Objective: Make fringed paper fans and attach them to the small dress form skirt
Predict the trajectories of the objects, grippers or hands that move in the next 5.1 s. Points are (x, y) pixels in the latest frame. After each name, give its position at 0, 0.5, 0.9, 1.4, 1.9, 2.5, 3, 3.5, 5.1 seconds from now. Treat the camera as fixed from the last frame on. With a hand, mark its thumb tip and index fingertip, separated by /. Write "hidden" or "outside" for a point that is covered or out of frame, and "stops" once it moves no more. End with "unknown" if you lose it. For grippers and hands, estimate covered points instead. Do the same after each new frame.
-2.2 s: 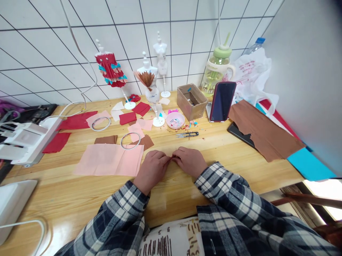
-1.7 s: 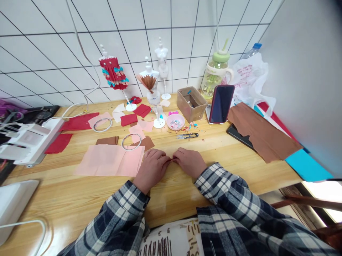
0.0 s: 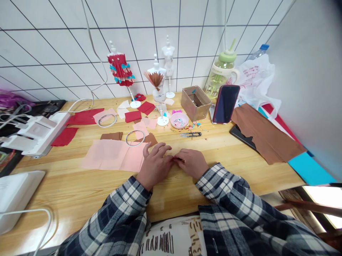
pink and brown pleated paper fan: (174, 159) (174, 159) (168, 155) (165, 144) (166, 150) (167, 150) (167, 148) (168, 148) (163, 144)
left hand: (173, 160)/(174, 160) (170, 159)/(174, 160) (166, 155)/(169, 157) (166, 144)/(167, 145) (167, 150)/(166, 151) (168, 150)/(167, 151) (169, 148)/(167, 150) (169, 149)/(169, 150) (164, 146)/(165, 146)
right hand: (175, 159)/(174, 160) (175, 159)/(174, 159) (191, 145)/(191, 142) (180, 133)/(178, 134) (195, 136)/(194, 137) (188, 142)/(188, 144) (168, 149)/(170, 150) (168, 148)/(170, 152) unknown

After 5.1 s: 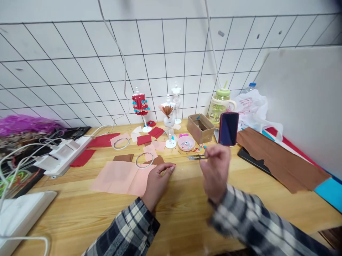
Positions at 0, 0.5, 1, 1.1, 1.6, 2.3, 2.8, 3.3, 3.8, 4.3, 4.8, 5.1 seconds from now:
pink and brown pleated paper fan: (173, 166) (173, 166) (178, 172) (180, 175) (177, 175) (178, 175) (179, 180) (174, 176) (174, 179) (173, 181) (174, 169) (176, 170)
left hand: (174, 168)/(175, 168) (172, 166)/(172, 167) (176, 172)/(178, 173) (178, 175)/(180, 176) (175, 176)/(175, 178) (178, 176)/(178, 177) (176, 183)/(177, 186) (174, 177)/(175, 178) (177, 177)/(177, 181) (176, 179)/(177, 182) (176, 172)/(177, 169) (177, 170)/(176, 172)

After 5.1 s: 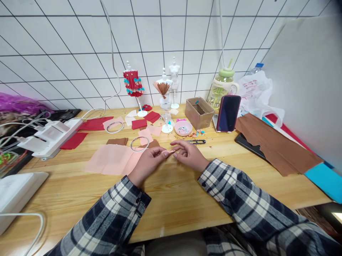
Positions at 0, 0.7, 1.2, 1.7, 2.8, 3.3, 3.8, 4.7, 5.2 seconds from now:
pink and brown pleated paper fan: (170, 153) (168, 152) (170, 150) (170, 150) (170, 149) (171, 148) (169, 153) (163, 154) (164, 153)
left hand: (171, 153)/(170, 155) (171, 154)/(167, 149) (171, 153)/(167, 145) (169, 149)/(166, 147) (174, 156)/(173, 157) (171, 154)/(171, 152) (170, 152)/(168, 154) (167, 151)/(165, 152) (167, 151)/(166, 151)
right hand: (173, 156)/(171, 146) (170, 156)/(171, 153) (170, 152)/(174, 153) (168, 153)/(173, 155) (172, 148)/(175, 151) (173, 149)/(175, 149) (171, 152)/(174, 149) (184, 144)/(184, 142) (193, 143)/(195, 142)

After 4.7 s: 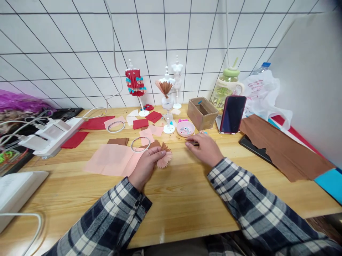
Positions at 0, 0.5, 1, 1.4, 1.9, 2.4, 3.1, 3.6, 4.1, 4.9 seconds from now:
black-handled thread snips: (194, 144) (194, 144) (178, 157) (179, 157) (179, 157) (178, 157) (178, 157) (179, 158) (178, 161) (179, 162)
left hand: (168, 153)/(166, 154) (168, 153)/(167, 152) (169, 153)/(168, 154) (170, 151)/(169, 153) (172, 153)/(171, 155) (172, 153)/(171, 155) (172, 154)/(171, 154) (171, 155)/(169, 156) (172, 157)/(170, 158) (173, 159)/(172, 159)
right hand: (186, 145)/(186, 143) (196, 145)/(197, 144) (179, 159)/(178, 162) (179, 156)/(182, 165) (178, 157)/(181, 165) (177, 158)/(182, 165) (177, 159)/(182, 165) (178, 158)/(182, 167) (178, 160)/(182, 169) (178, 161)/(184, 170)

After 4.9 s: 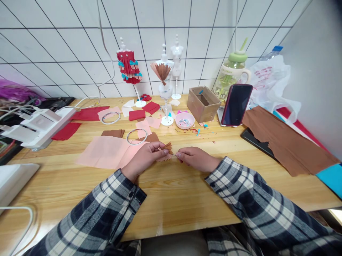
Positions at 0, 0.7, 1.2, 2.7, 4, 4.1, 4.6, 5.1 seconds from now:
pink and brown pleated paper fan: (167, 151) (165, 148) (164, 148) (164, 146) (167, 150) (168, 152) (173, 158) (172, 160)
black-handled thread snips: (176, 156) (177, 154) (174, 150) (186, 147) (202, 143) stops
left hand: (171, 152)/(169, 152) (168, 147)/(166, 147) (168, 146)/(167, 145) (166, 145)/(162, 144) (170, 148)/(165, 146) (172, 150)/(166, 147) (175, 152)/(171, 153) (175, 154)/(171, 155)
right hand: (176, 154)/(182, 163) (176, 153)/(182, 161) (173, 153)/(178, 159) (183, 150)/(186, 147) (185, 144)/(179, 132) (182, 146)/(177, 133) (176, 152)/(176, 152) (175, 153)/(176, 153)

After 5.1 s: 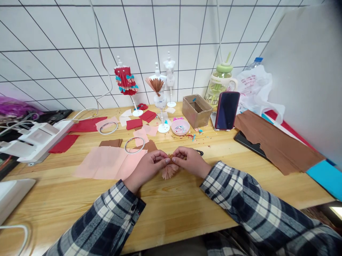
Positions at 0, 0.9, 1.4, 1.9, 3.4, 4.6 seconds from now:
pink and brown pleated paper fan: (170, 167) (173, 162) (166, 154) (166, 146) (192, 96) (174, 119)
small white dress form with brown fans: (160, 100) (160, 100) (160, 100) (160, 100) (173, 126) hidden
left hand: (173, 161)/(169, 161) (171, 159)/(170, 152) (164, 156)/(164, 158) unknown
right hand: (172, 160)/(173, 159) (171, 158)/(172, 157) (170, 158)/(170, 149) (164, 158)/(167, 147) (187, 102)/(190, 110) (181, 121)/(180, 119)

